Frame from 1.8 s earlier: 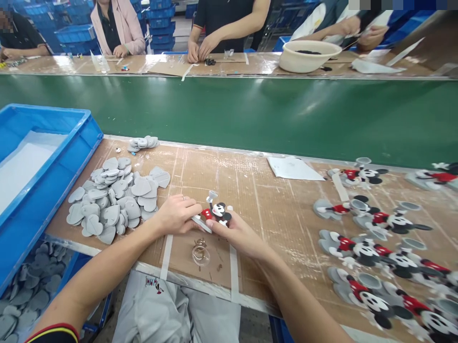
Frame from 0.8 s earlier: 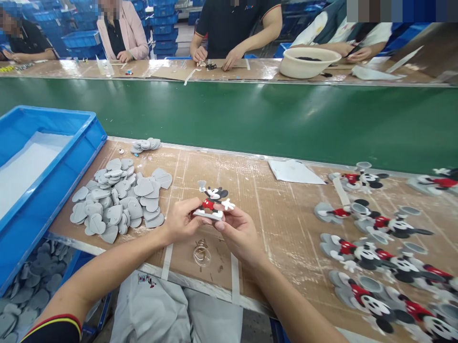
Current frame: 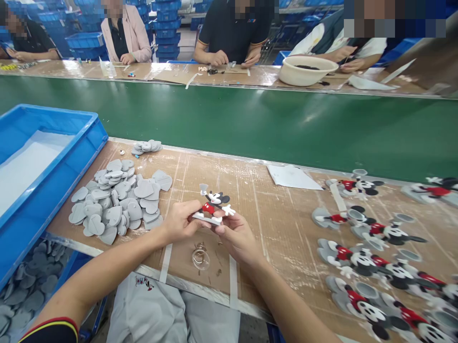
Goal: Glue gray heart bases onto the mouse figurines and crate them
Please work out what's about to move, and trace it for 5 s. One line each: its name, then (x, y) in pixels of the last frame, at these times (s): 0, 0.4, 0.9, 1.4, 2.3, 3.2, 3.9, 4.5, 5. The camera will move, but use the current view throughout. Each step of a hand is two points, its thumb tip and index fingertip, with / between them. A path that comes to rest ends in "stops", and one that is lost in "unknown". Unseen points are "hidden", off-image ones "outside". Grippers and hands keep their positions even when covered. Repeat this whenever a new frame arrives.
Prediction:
mouse figurine with gray heart base: (213, 207) (208, 203) (208, 203) (208, 204) (208, 203) (215, 213) (217, 216) (213, 209) (215, 213)
left hand: (211, 220)/(195, 221) (208, 218)/(190, 217) (207, 217)/(191, 216) (207, 219)/(194, 215) (200, 209)/(192, 212) (205, 220)/(198, 216) (202, 222)/(199, 219) (191, 212)/(195, 213) (203, 220)/(200, 215)
right hand: (214, 225)/(212, 216) (213, 222)/(211, 210) (211, 220)/(215, 213) (211, 221)/(211, 215) (212, 220)/(208, 208) (211, 222)/(219, 229) (211, 225)/(219, 230) (211, 219)/(209, 218) (225, 210)/(218, 199)

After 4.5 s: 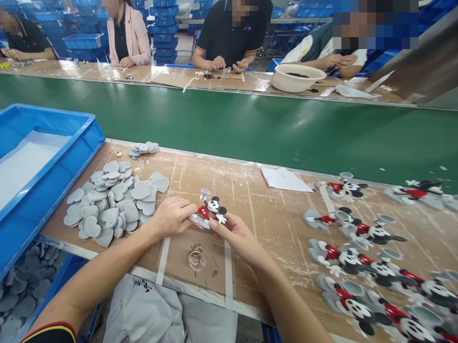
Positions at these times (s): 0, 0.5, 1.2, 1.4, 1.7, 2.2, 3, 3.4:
mouse figurine with gray heart base: (209, 211) (211, 215) (251, 201) (284, 203) (294, 209) (292, 206) (288, 202) (288, 202)
left hand: (188, 214)/(192, 215) (199, 222)/(197, 217) (180, 192)/(177, 189) (167, 187)/(163, 180) (165, 191)/(162, 182) (165, 191)/(163, 183) (167, 194)/(164, 181) (167, 189)/(163, 177)
right hand: (207, 221)/(205, 220) (221, 211)/(214, 201) (251, 197)/(256, 190) (280, 196)/(289, 193) (293, 202)/(307, 197) (262, 198)/(265, 190) (220, 202)/(217, 202) (287, 285)/(268, 269)

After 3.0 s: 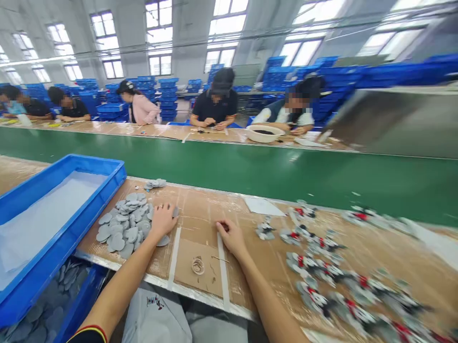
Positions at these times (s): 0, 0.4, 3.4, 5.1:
mouse figurine with gray heart base: (266, 230) (266, 230) (266, 230) (271, 221)
mouse figurine with gray heart base: (313, 299) (313, 299) (313, 299) outside
left hand: (177, 217)/(175, 207) (177, 212)/(174, 204) (195, 201)/(191, 188) (276, 243)/(268, 223)
right hand: (217, 222)/(215, 224) (267, 281)/(257, 276) unknown

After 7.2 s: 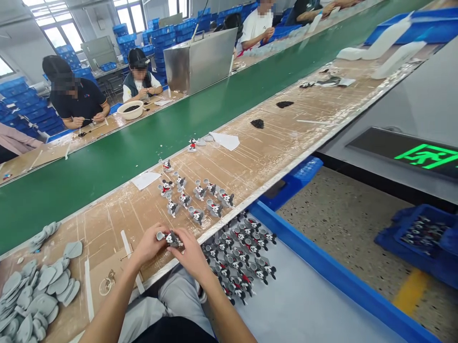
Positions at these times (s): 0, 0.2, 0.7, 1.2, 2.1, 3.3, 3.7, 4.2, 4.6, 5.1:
mouse figurine with gray heart base: (171, 239) (191, 252) (291, 289) (284, 259) (280, 262) stops
mouse figurine with gray heart base: (173, 209) (173, 209) (173, 209) (172, 205) (172, 207) (313, 263) (297, 254) (287, 254) stops
mouse figurine with gray heart base: (197, 216) (197, 216) (197, 216) (197, 216) (197, 216) (197, 214) (197, 214) (195, 215) (195, 215) (217, 244)
left hand: (167, 238)/(170, 240) (186, 250)/(189, 254) (200, 237)/(198, 235) (178, 217)/(163, 197) (176, 214)/(172, 209) (198, 225)/(194, 207) (198, 226)/(192, 204) (197, 225)/(188, 203) (199, 223)/(193, 203) (213, 242)/(219, 244)
right hand: (173, 247)/(170, 231) (192, 255)/(189, 245) (282, 283)/(286, 282) (280, 252)/(282, 253) (275, 254)/(276, 254) (305, 263)/(308, 259) (292, 246)/(295, 249) (282, 248)/(284, 247) (292, 244)/(295, 246) (220, 252)/(216, 230)

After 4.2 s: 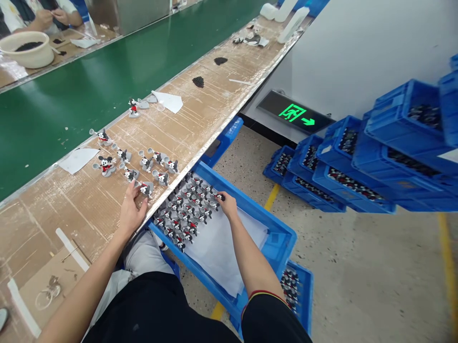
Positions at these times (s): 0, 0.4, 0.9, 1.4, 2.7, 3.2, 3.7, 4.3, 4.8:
mouse figurine with gray heart base: (145, 191) (145, 190) (165, 213) (216, 231) (194, 253) hidden hidden hidden hidden
mouse figurine with gray heart base: (130, 174) (130, 174) (130, 174) (130, 174) (126, 193) (145, 287) (184, 298) (211, 251) (206, 249)
mouse figurine with gray heart base: (162, 177) (162, 177) (162, 177) (162, 177) (162, 177) (162, 177) (162, 177) (162, 173) (155, 226)
left hand: (146, 200)/(133, 181) (148, 198)/(138, 179) (160, 213)/(167, 213) (132, 185)/(125, 166) (132, 198)/(130, 193) (147, 293)/(148, 282) (175, 308)/(181, 285) (169, 184)/(164, 170) (159, 236)/(157, 226)
right hand: (215, 195)/(217, 194) (221, 191)/(223, 192) (166, 222)/(160, 203) (215, 232)/(215, 229) (193, 258)/(188, 254) (182, 283)/(182, 266) (193, 303)/(192, 285) (212, 254)/(213, 246) (203, 250)/(202, 242)

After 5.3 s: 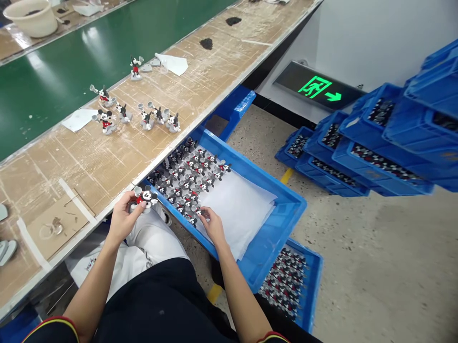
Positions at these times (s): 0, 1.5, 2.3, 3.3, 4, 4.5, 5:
mouse figurine with gray heart base: (142, 197) (170, 231) (182, 236) (175, 239) (228, 203) (206, 203) (205, 204)
left hand: (145, 203)/(143, 195) (169, 239)/(169, 232) (170, 234)/(176, 231) (177, 241)/(173, 239) (164, 230)/(167, 228) (157, 230)/(160, 230) (144, 183)/(147, 183)
right hand: (199, 214)/(199, 209) (170, 240)/(169, 225) (184, 228)/(180, 226) (177, 238)/(172, 232) (225, 205)/(223, 201) (208, 204)/(204, 199) (207, 206)/(204, 201)

